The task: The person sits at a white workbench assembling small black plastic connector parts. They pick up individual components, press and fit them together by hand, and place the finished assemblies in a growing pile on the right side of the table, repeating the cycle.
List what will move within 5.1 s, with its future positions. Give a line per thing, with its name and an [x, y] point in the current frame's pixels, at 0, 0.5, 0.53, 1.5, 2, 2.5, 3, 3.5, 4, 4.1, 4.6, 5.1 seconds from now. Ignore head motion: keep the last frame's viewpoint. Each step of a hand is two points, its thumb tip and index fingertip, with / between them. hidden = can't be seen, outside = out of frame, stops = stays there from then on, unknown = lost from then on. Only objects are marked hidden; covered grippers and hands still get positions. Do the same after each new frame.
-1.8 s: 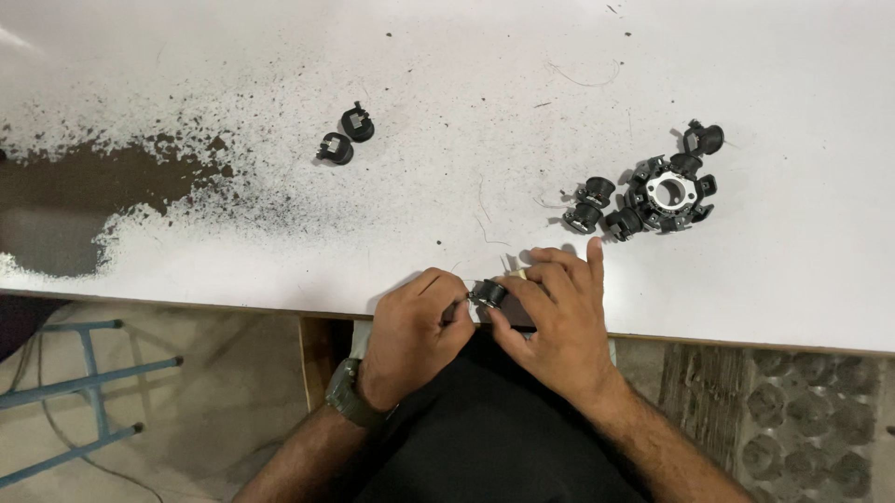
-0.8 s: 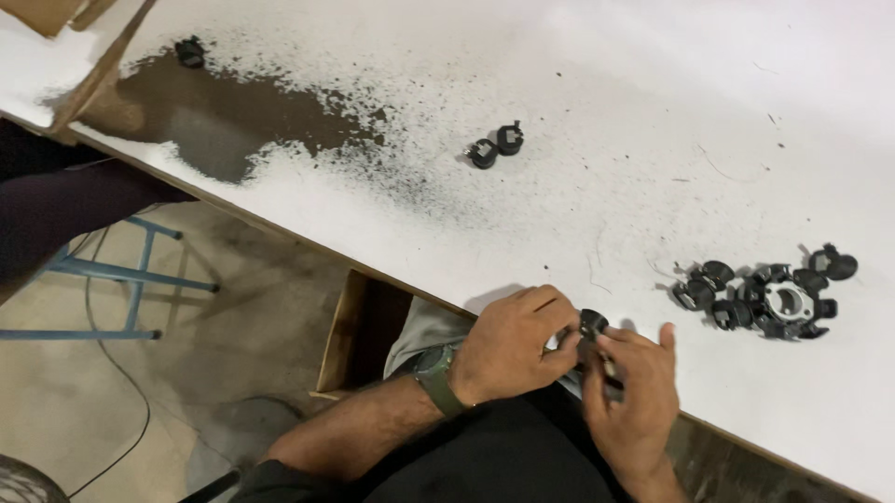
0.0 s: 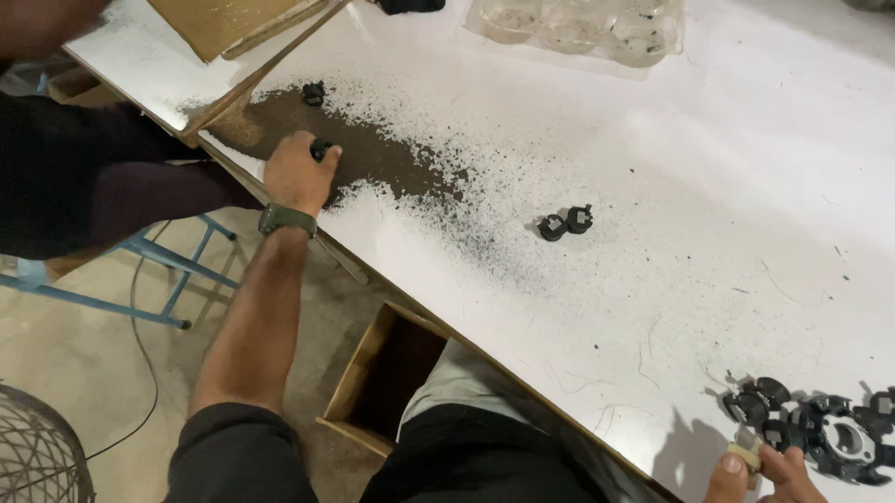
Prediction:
small cream-handled cutter: [744, 454] [728, 453] [727, 453] [687, 450] [748, 390] [828, 445] [688, 422] [668, 407] [664, 441] [643, 453] [644, 456] [635, 456]
black plastic bobbin: [313, 94] [328, 102] [327, 105] [424, 154] [482, 182] stops
black plastic bobbin: [579, 219] [579, 219] [579, 219] [579, 219] [566, 233] [606, 323] [640, 408] stops
black stator with metal hub: [847, 439] [847, 439] [847, 439] [847, 439] [890, 461] outside stops
left hand: [348, 141]/[320, 134] [339, 92]/[322, 58] [337, 96]/[318, 59] [563, 212]/[563, 155] [584, 249]/[573, 218] [611, 352]/[615, 304] [646, 436]/[646, 389] [617, 424]/[649, 405] [612, 423]/[617, 408] [612, 422]/[617, 409] [610, 422]/[618, 416] [619, 428]/[624, 422]

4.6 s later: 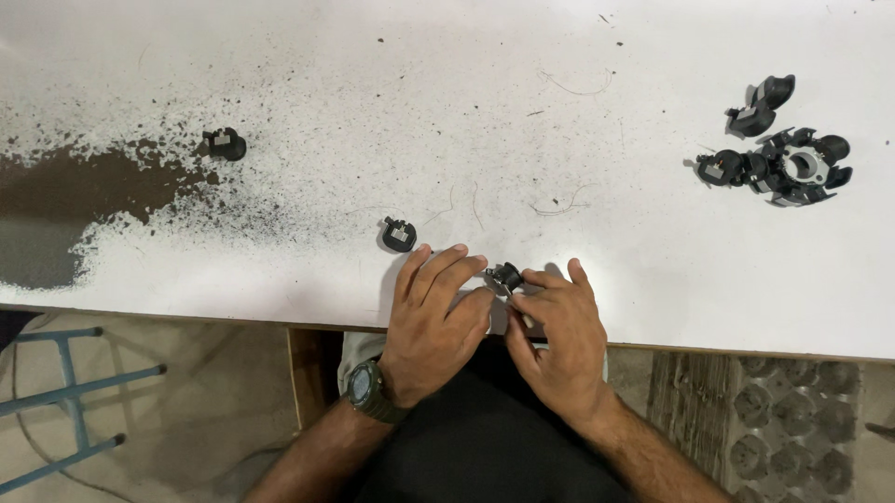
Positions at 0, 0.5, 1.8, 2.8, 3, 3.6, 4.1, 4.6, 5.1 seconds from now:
small cream-handled cutter: [523, 314] [519, 318] [550, 283] [523, 271] [525, 268] [520, 333] [575, 279] [523, 266] [515, 265]
black plastic bobbin: [399, 235] [399, 235] [399, 235] [399, 235] [399, 235] [399, 235] [399, 235] [478, 280] [486, 290]
black plastic bobbin: [505, 278] [506, 280] [504, 282] [498, 294] [497, 293] [503, 297] [554, 254] [585, 220] [585, 220]
left hand: [486, 303]/[487, 295] [493, 304]/[493, 298] [490, 298]/[486, 269] [475, 295]/[474, 288] [473, 299]/[469, 296] [489, 310]/[479, 306] [463, 270]/[440, 254] [492, 295]/[471, 257] [470, 312]/[474, 257]
right hand: [508, 317]/[516, 300] [504, 320]/[514, 303] [529, 307]/[529, 291] [497, 318]/[511, 287] [501, 315]/[514, 286] [509, 333]/[514, 318] [561, 292]/[569, 276] [495, 323]/[505, 279] [488, 315]/[501, 277]

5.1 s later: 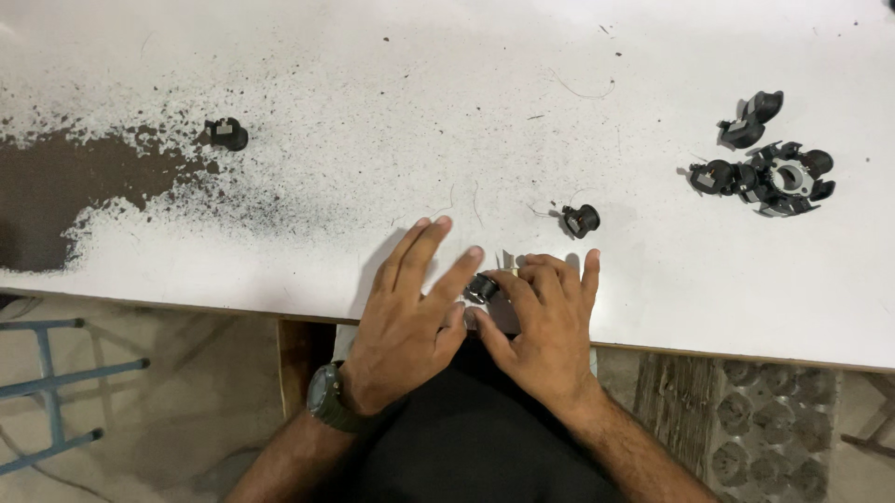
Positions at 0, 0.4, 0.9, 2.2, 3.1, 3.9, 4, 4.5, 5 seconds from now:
small cream-handled cutter: [510, 265] [517, 268] [502, 326] hidden [511, 269] [506, 269] [509, 265] [509, 327] [510, 326]
left hand: [465, 309]/[472, 255] [465, 306]/[466, 294] [465, 309]/[465, 297] [464, 306]/[468, 297] [449, 304]/[456, 287] [461, 303]/[455, 303] [463, 302]/[459, 305] [478, 306]/[469, 307] [481, 309]/[472, 308]
right hand: [482, 313]/[497, 276] [488, 313]/[502, 287] [489, 323]/[494, 309] [489, 323]/[482, 313] [482, 310]/[499, 282] [488, 317]/[494, 282] [493, 316]/[495, 280] [501, 329]/[504, 316] [502, 328]/[505, 318]

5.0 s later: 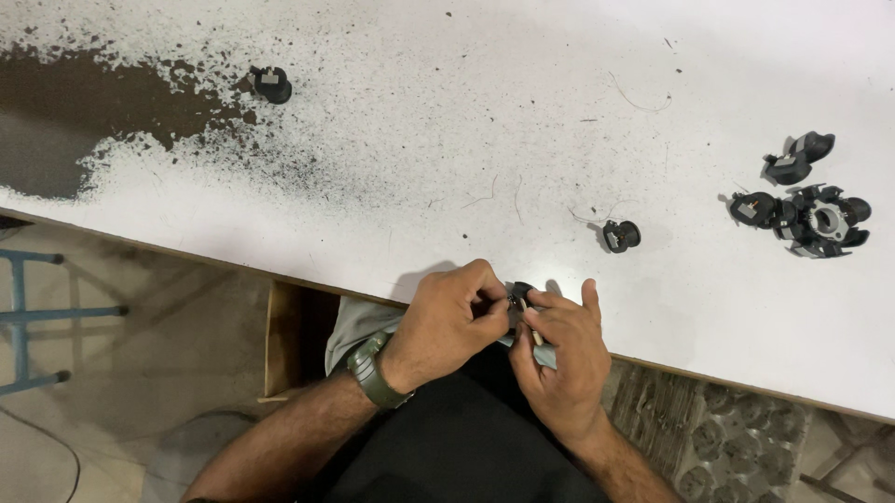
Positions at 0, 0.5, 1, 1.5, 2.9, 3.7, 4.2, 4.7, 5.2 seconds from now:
small cream-handled cutter: [531, 327] [645, 278] [584, 273] [530, 252] [509, 326] [506, 325] [503, 325] [528, 260] [520, 271]
black plastic bobbin: [271, 85] [271, 85] [423, 179] [491, 265] [499, 285] [495, 284] [494, 283] [498, 282] [504, 289]
black plastic bobbin: [519, 296] [636, 258] [655, 247] stops
left hand: [506, 305]/[497, 303] [340, 155]/[304, 157] [437, 191]/[420, 166] [470, 295]/[481, 232] [478, 308]/[481, 305] [473, 301]/[473, 298] [473, 295]/[478, 289] [479, 292]/[477, 255] [467, 297]/[468, 291]
right hand: [521, 328]/[529, 318] [637, 282]/[650, 267] [583, 299]/[573, 279] [481, 307]/[514, 259] [495, 325]/[505, 315] [494, 326]/[500, 322] [497, 317]/[494, 306] [498, 310]/[515, 273] [489, 310]/[509, 283]

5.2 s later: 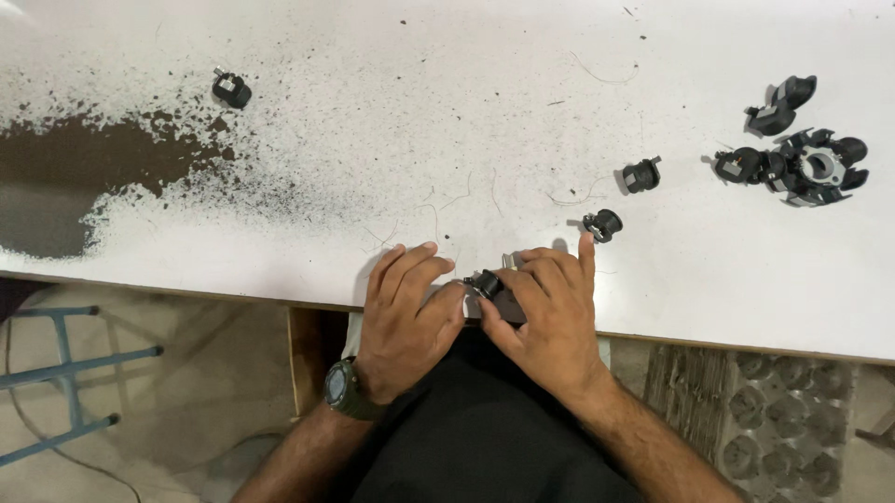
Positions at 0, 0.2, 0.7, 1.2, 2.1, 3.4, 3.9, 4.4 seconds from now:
small cream-handled cutter: [509, 263] [506, 262] [519, 287] [513, 332] [523, 260] [513, 304] [512, 310] [501, 315]
black plastic bobbin: [485, 284] [483, 285] [491, 290] [493, 296] [782, 222] stops
black plastic bobbin: [232, 91] [232, 91] [232, 91] [232, 91] [240, 81] [498, 273] stops
left hand: [459, 296]/[459, 290] [469, 300]/[471, 290] [468, 298]/[459, 297] [477, 308]/[469, 304] [285, 80]/[245, 75] [479, 293]/[479, 281] [487, 295]/[486, 291] [480, 292]/[480, 285]
right hand: [484, 305]/[499, 275] [484, 309]/[494, 275] [500, 316]/[506, 297] [500, 328]/[502, 318] [544, 284]/[535, 273] [504, 309]/[516, 292] [501, 312]/[507, 298] [501, 315]/[506, 309]

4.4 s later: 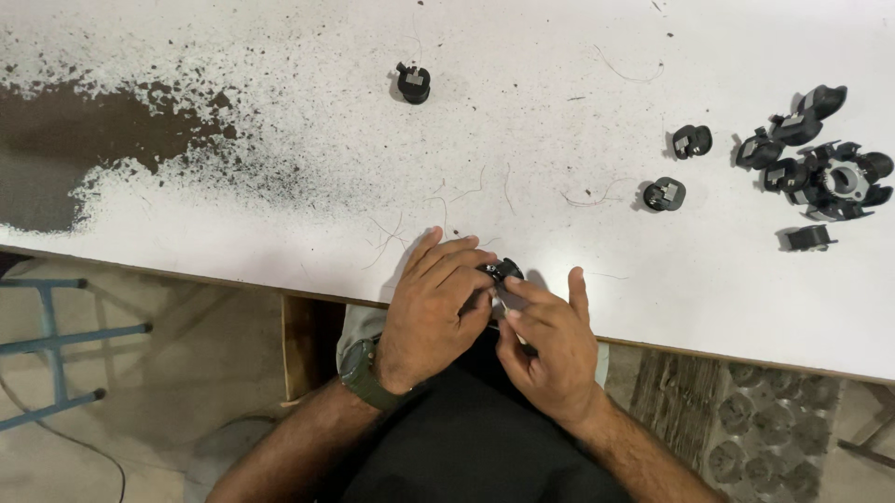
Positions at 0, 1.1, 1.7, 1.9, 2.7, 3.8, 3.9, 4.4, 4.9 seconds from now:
small cream-handled cutter: [506, 316] [526, 257] [525, 259] [530, 259] [532, 315] [520, 260] [521, 263] [527, 318] [514, 320]
black plastic bobbin: [503, 272] [501, 280] [502, 282] [502, 282] [514, 278] [677, 124] stops
black plastic bobbin: [414, 84] [414, 84] [414, 84] [414, 84] [414, 84] [497, 278] stops
left hand: [487, 292]/[487, 285] [477, 283]/[477, 269] [476, 283]/[475, 277] [474, 289]/[469, 287] [500, 293]/[490, 290] [497, 302]/[488, 278] [483, 306]/[483, 291] [491, 318]/[479, 292] [479, 301]/[478, 294]
right hand: [506, 315]/[512, 311] [498, 299]/[515, 271] [497, 302]/[513, 272] [505, 303]/[520, 276] [523, 299]/[530, 291] [496, 303]/[507, 269] [494, 305]/[508, 272] [516, 315]/[525, 302] [497, 316]/[505, 304]

